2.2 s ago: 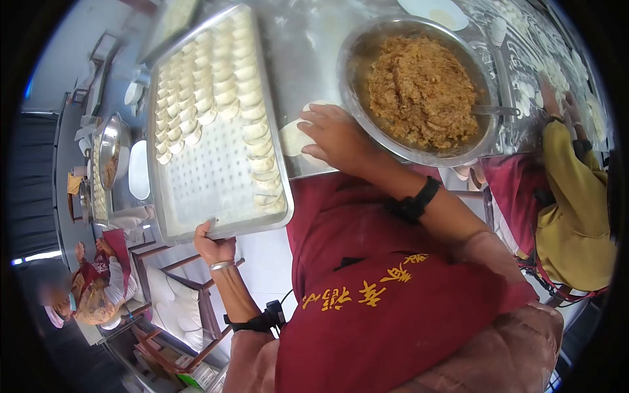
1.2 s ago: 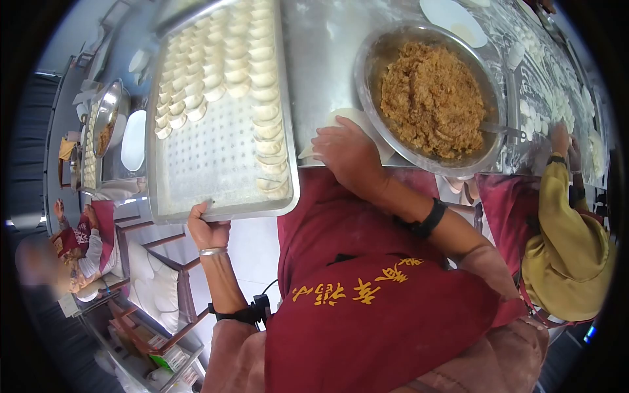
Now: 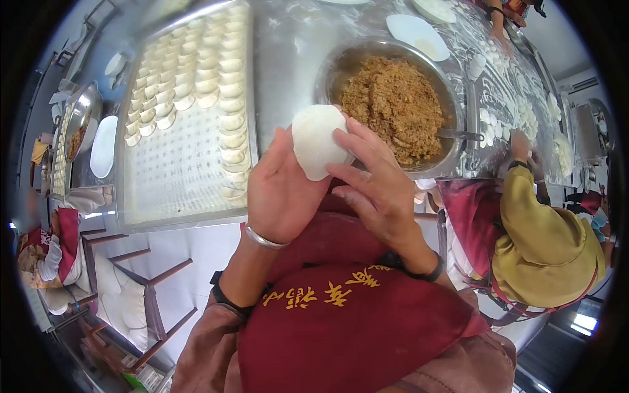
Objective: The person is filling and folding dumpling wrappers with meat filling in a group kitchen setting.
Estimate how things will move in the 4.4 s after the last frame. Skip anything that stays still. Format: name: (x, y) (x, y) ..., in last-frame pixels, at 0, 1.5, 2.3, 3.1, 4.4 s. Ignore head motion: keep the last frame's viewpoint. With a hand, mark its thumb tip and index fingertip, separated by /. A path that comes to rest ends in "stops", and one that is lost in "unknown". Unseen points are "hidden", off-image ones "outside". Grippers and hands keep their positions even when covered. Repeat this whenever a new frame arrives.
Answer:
round dumpling wrapper: (320, 140) (375, 158) (374, 131) (380, 94) (341, 121)
flat metal filling spatula: (459, 135) (469, 101) (458, 101) (441, 96) (409, 120)
left hand: (275, 125)/(323, 109) (377, 162)/(378, 139) (373, 133)/(379, 115) (345, 66)/(385, 63) (310, 104)/(342, 95)
right hand: (339, 191)/(331, 168) (476, 108)/(475, 103) (470, 105)/(463, 103) (457, 123)/(455, 111) (436, 153)/(426, 142)

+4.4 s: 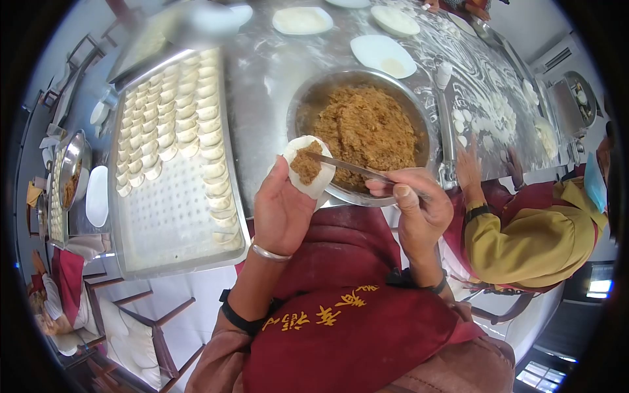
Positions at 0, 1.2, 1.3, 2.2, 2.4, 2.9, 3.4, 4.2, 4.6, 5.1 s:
round dumpling wrapper: (309, 165) (335, 176) (331, 175) (338, 179) (337, 181) (343, 182) (339, 180) (316, 165) (324, 168) (331, 176)
flat metal filling spatula: (358, 170) (390, 174) (393, 176) (442, 170) (427, 172) stops
left hand: (278, 154)/(308, 139) (303, 159)/(336, 149) (296, 157)/(332, 148) (311, 168)/(333, 156) (311, 170)/(333, 155) (295, 165)/(344, 156) (350, 199)/(343, 161) (313, 173)/(309, 146) (323, 179)/(316, 149) (329, 189)/(326, 156)
right hand: (399, 184)/(389, 175) (426, 165)/(415, 160) (429, 168)/(416, 163) (458, 168)/(456, 164) (433, 166)/(442, 153) (361, 205)/(356, 195) (351, 190)/(354, 177) (339, 174)/(341, 155) (338, 174)/(335, 160) (337, 180)/(338, 154)

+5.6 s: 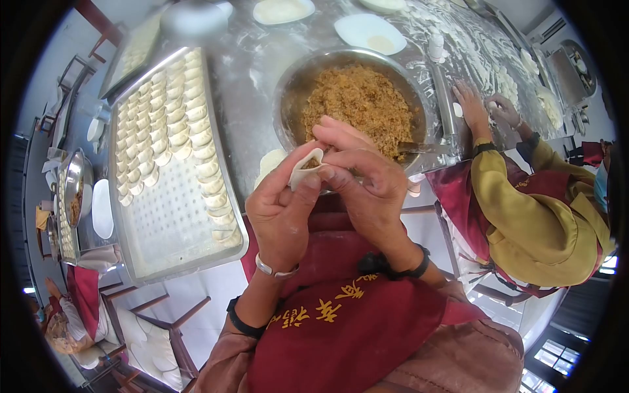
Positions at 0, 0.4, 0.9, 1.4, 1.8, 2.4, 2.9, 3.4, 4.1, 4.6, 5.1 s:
round dumpling wrapper: (309, 168) (314, 172) (307, 177) (312, 159) (315, 163) (313, 162) (311, 165) (309, 164) (314, 170) (313, 174) (320, 177)
left hand: (315, 174)/(307, 142) (318, 174)/(313, 140) (314, 188)/(320, 152) (314, 175)/(311, 144) (315, 176)/(309, 143) (314, 177)/(307, 143) (312, 178)/(307, 142) (311, 174)/(305, 141) (317, 181)/(312, 144) (317, 185)/(314, 148) (319, 189)/(306, 145)
right hand: (322, 171)/(321, 158) (322, 174)/(321, 146) (321, 180)/(317, 168) (327, 166)/(328, 146) (334, 169)/(338, 138) (325, 174)/(326, 149) (324, 176)/(324, 158) (322, 175)/(327, 147) (321, 177)/(323, 162) (314, 184)/(316, 161) (317, 186)/(316, 166)

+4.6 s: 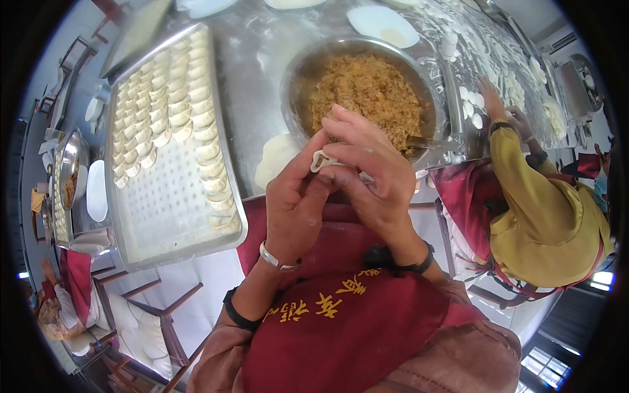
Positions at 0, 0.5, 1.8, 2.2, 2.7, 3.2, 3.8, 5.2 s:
round dumpling wrapper: (324, 161) (331, 165) (345, 207) (333, 194) (317, 179) (327, 171) (320, 168) (325, 198)
left hand: (327, 173)/(326, 135) (328, 177)/(317, 130) (339, 195)/(334, 146) (338, 197)/(337, 157) (333, 190)/(330, 153) (295, 170)/(325, 141) (290, 157)/(320, 132) (299, 168)/(335, 161)
right hand: (325, 172)/(330, 147) (328, 174)/(329, 152) (329, 201)/(330, 186) (326, 200)/(318, 176) (318, 204)/(307, 154) (316, 182)/(313, 127) (329, 173)/(329, 145) (334, 204)/(328, 192)

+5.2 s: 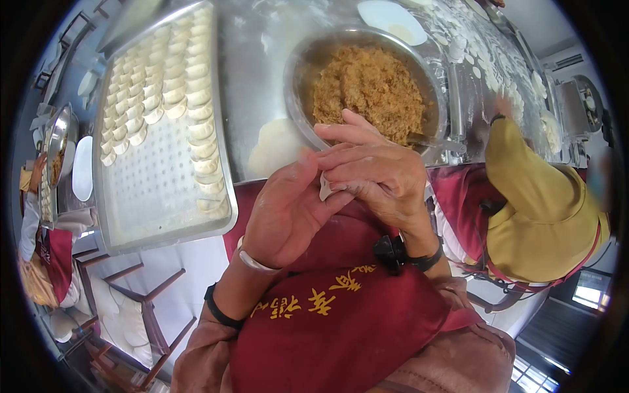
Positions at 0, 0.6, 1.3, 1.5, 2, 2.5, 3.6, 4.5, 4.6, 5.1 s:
round dumpling wrapper: (328, 186) (342, 164) (342, 178) (344, 181) (330, 154) (333, 162) (336, 162) (332, 163) (332, 165) (328, 178)
left hand: (303, 151)/(341, 148) (340, 173)/(339, 132) (335, 174)/(345, 154) (336, 174)/(348, 162) (319, 156)/(330, 135) (328, 165)/(326, 131) (330, 172)/(326, 132) (333, 178)/(326, 134) (335, 181)/(328, 142) (330, 186)/(333, 166)
right hand: (338, 193)/(332, 180) (342, 156)/(337, 140) (335, 162)/(333, 152) (333, 163)/(330, 154) (370, 136)/(359, 118) (343, 162)/(339, 147) (353, 164)/(354, 137) (345, 165)/(342, 152) (349, 162)/(344, 156) (325, 187)/(323, 168)

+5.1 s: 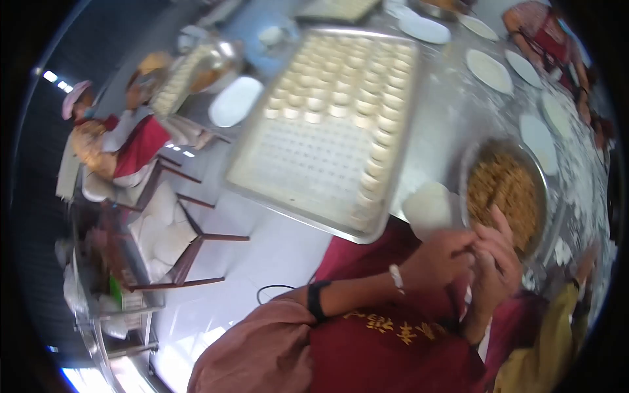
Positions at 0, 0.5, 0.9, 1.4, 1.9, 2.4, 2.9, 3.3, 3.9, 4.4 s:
round dumpling wrapper: (473, 250) (465, 257) (468, 246) (475, 247) (475, 247) (469, 248) (472, 241) (461, 237) (330, 194) (333, 202)
left hand: (471, 256)/(478, 244) (464, 258)/(475, 240) (472, 258)/(480, 227) (477, 235)/(487, 223) (472, 226)/(486, 221) (470, 222)/(488, 227) (464, 212)/(487, 223) (456, 223)/(471, 220) (333, 191)/(335, 181) (332, 199)/(330, 189)
right hand: (472, 255)/(475, 242) (465, 257)/(468, 244) (465, 256)/(474, 234) (469, 253)/(480, 228) (462, 259)/(480, 219) (459, 250)/(478, 214) (466, 244)/(480, 217) (454, 242)/(464, 220) (470, 258)/(471, 248) (462, 258)/(463, 248)

